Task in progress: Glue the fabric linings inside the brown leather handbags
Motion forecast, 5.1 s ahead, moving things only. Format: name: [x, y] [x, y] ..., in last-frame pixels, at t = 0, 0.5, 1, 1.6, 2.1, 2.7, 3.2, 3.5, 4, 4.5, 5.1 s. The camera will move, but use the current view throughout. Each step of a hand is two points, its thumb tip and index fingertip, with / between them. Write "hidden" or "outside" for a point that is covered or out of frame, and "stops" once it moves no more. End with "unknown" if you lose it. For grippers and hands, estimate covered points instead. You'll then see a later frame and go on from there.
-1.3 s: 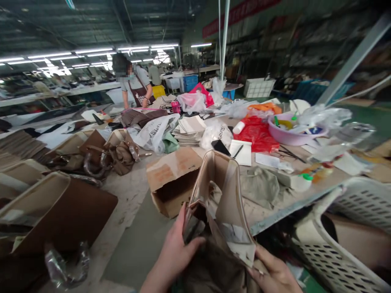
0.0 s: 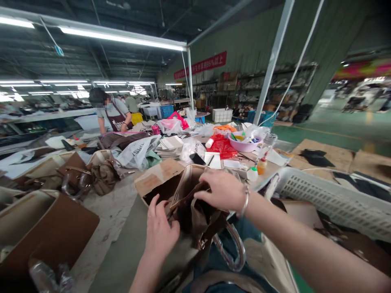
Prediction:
brown leather handbag with fabric lining: [195, 212] [206, 199] [234, 168] [215, 171] [189, 198] [186, 199] [193, 203] [194, 201] [192, 201] stops
left hand: [171, 216]/[169, 202] [178, 210]/[177, 203] [180, 152]/[190, 143] [169, 157]/[172, 148] [180, 198]/[174, 186] [178, 196]/[178, 187] [183, 196]/[184, 188] [183, 193]/[183, 186] [181, 197]/[181, 191] stops
right hand: [197, 193]/[204, 188] [221, 191]/[226, 169] [300, 148]/[292, 146] [266, 183]/[253, 177] unknown

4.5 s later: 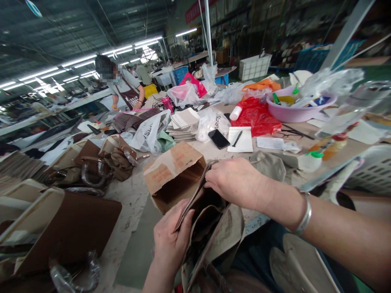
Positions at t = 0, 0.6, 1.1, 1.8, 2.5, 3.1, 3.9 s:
brown leather handbag with fabric lining: [206, 224] [206, 223] [206, 226] [208, 227] [210, 215] [208, 213] [206, 216]
left hand: [190, 214]/[191, 203] [189, 213]/[192, 202] [189, 213]/[191, 201] [197, 206]/[198, 196] [195, 184]/[190, 196] unknown
right hand: [208, 182]/[214, 185] [208, 179]/[213, 179] [208, 178]/[210, 181] [208, 175]/[207, 180] [218, 165]/[218, 167] [213, 161]/[216, 164] [252, 213]/[243, 200]

